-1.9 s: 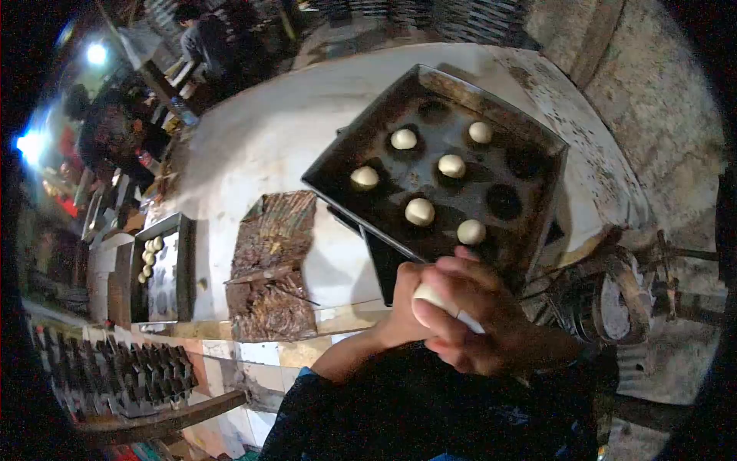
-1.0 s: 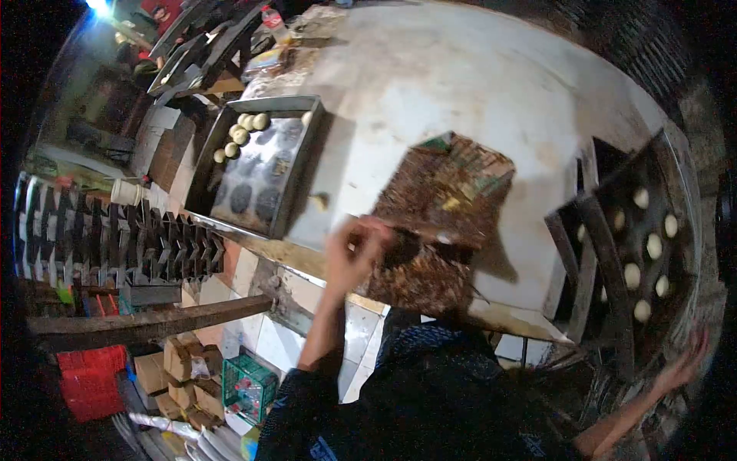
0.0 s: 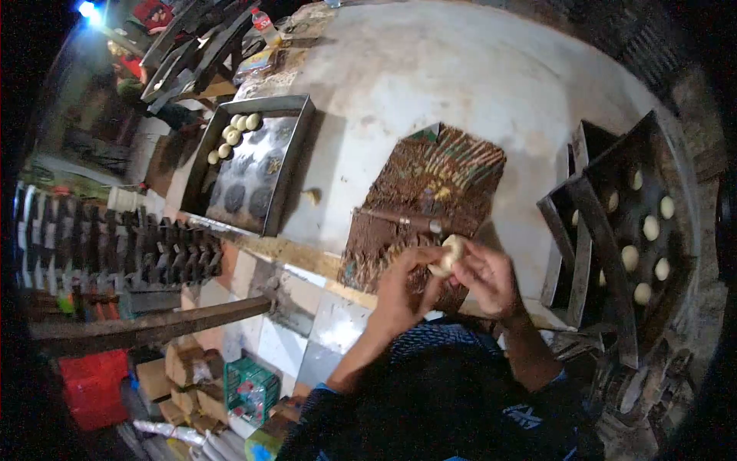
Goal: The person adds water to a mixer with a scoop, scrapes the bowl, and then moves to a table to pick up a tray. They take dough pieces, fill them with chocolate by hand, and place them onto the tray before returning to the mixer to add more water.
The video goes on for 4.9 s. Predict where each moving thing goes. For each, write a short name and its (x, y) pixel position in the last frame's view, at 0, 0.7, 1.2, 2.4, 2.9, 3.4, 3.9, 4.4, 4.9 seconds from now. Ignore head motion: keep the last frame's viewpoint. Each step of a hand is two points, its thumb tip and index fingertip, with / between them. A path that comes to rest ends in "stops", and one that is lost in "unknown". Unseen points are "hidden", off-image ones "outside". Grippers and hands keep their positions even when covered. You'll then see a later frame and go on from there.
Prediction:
pale dough ball: (449, 254) (401, 443) (369, 446) (325, 353) (314, 386) (312, 408) (347, 342) (374, 310) (335, 409)
thin metal spreading knife: (412, 224) (412, 224) (412, 224) (395, 257) (397, 270) (400, 261) (400, 300) (445, 272) (466, 284)
left hand: (437, 271)/(416, 243) (413, 416)/(407, 387) (360, 421)/(381, 398) (326, 345)/(327, 326) (314, 378)/(315, 358) (312, 397)/(310, 377) (336, 336)/(345, 317) (352, 306)/(366, 284) (351, 409)/(316, 368)
right hand: (459, 265)/(456, 242) (402, 390)/(397, 380) (433, 333)/(437, 322) (404, 284)/(395, 270) (396, 291)/(392, 291) (400, 289)/(406, 287) (409, 317)/(405, 317) (465, 288)/(460, 273) (354, 409)/(350, 401)

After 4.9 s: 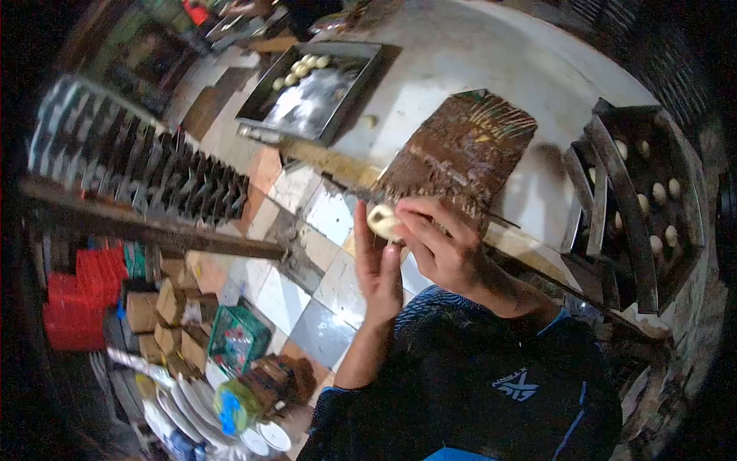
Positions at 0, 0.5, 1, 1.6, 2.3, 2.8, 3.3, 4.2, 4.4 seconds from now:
pale dough ball: (385, 221) (343, 337) (376, 334) hidden hidden (658, 145) stops
pale dough ball: (290, 80) (290, 80) (290, 80) (290, 80) (290, 80) (290, 80) (331, 67) (461, 254) (360, 289)
left hand: (393, 246)/(364, 204) (343, 364)/(317, 347) (391, 376)/(358, 341) (650, 254)/(647, 246) (460, 173)/(452, 167) (295, 76)/(296, 85) (335, 68)/(325, 64) (459, 269)/(444, 220) (371, 293)/(374, 272)
right hand: (401, 235)/(402, 217) (329, 376)/(323, 360) (403, 374)/(396, 367) (659, 249)/(664, 227) (655, 137)/(660, 126) (681, 186)/(683, 174) (561, 166)/(566, 165) (462, 246)/(457, 228) (367, 267)/(365, 257)

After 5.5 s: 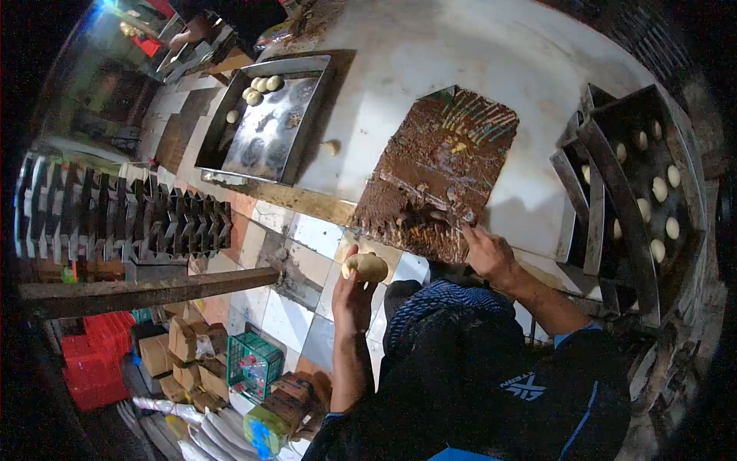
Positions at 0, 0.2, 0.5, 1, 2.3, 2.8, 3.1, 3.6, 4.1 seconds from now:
pale dough ball: (366, 267) (368, 260) (378, 247) (403, 238) (359, 430) (597, 372) (646, 310) (699, 218) (697, 234)
thin metal spreading knife: (451, 220) (454, 230) (447, 245) (459, 228) (480, 249) (480, 249) (480, 249) (480, 249) hidden
left hand: (351, 267)/(355, 247) (353, 259)/(359, 242) (368, 246)/(378, 239) (383, 236)/(398, 225) (346, 446)/(359, 420) (628, 396)/(641, 341) (665, 307)/(654, 308) (658, 324)/(670, 294) (578, 344)/(581, 322)
right hand: (473, 244)/(467, 225) (468, 238)/(464, 232) (465, 250)/(459, 261) (476, 244)/(472, 229) (370, 444)/(369, 438) (621, 376)/(631, 369) (668, 338)/(677, 323) (701, 216)/(697, 212) (703, 216)/(712, 195)

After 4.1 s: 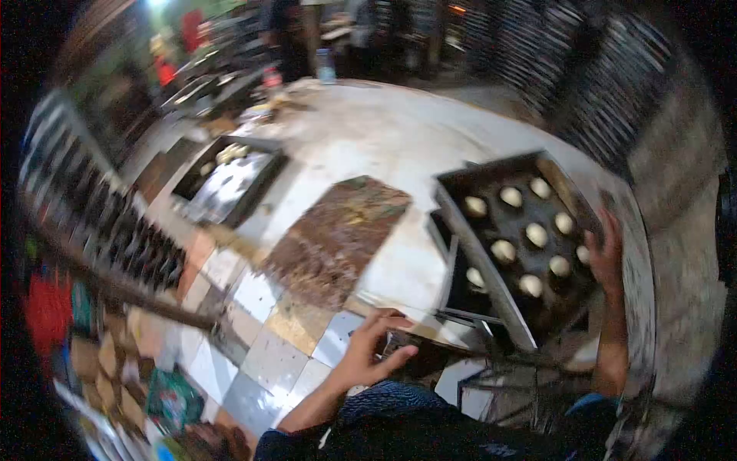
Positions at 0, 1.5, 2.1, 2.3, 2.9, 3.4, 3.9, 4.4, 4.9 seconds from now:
left hand: (409, 350)/(405, 326) outside outside outside outside unknown

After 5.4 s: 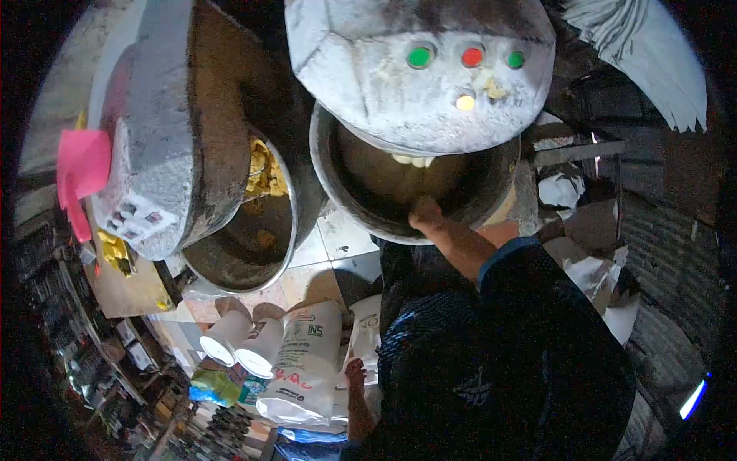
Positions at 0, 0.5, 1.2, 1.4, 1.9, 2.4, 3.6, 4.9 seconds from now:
red-handled metal dough scraper: (448, 206) (468, 199) (473, 193) (469, 191) (468, 196) (472, 196) (494, 181) (495, 166)
left hand: (357, 356)/(358, 355) (360, 357)/(359, 354) (366, 354)/(366, 351) (363, 351)/(362, 349) (356, 342)/(354, 339) (355, 345)/(356, 343) (364, 339)/(365, 337) (378, 340)/(378, 337)
right hand: (424, 196)/(426, 195) (452, 189)/(459, 190) (454, 185)/(460, 187) (454, 184)/(460, 186) (450, 187)/(456, 190) (454, 190)/(458, 194) (481, 163)/(484, 169) (489, 147)/(489, 145)

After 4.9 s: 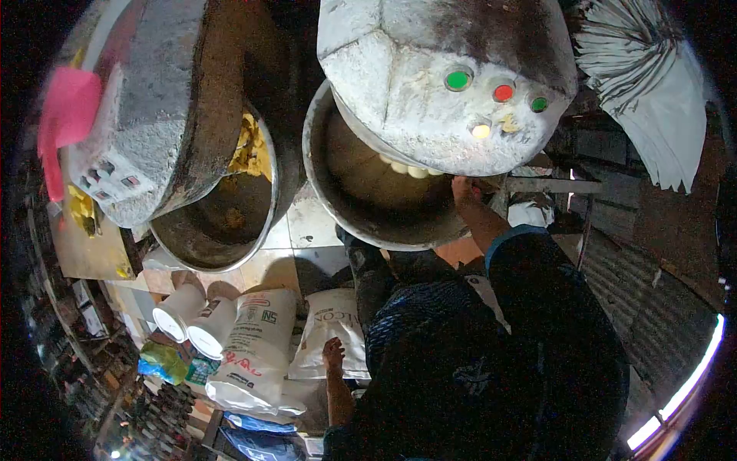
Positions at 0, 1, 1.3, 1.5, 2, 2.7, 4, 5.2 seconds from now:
red-handled metal dough scraper: (478, 187) (416, 185) (393, 186) (392, 179) (408, 167) (410, 165) (355, 229) (346, 278)
left hand: (336, 337)/(336, 334) (342, 348)/(345, 344) (318, 332)/(321, 330) (300, 346)/(303, 343) (321, 356)/(324, 353) (339, 370)/(341, 371) (349, 233)/(356, 232) (338, 279)/(339, 275)
right hand: (476, 167)/(477, 166) (449, 173)/(446, 165) (404, 192)/(401, 180) (407, 193)/(402, 176) (420, 175)/(416, 159) (412, 151)/(422, 143) (406, 317)/(420, 316) (383, 205)/(394, 204)

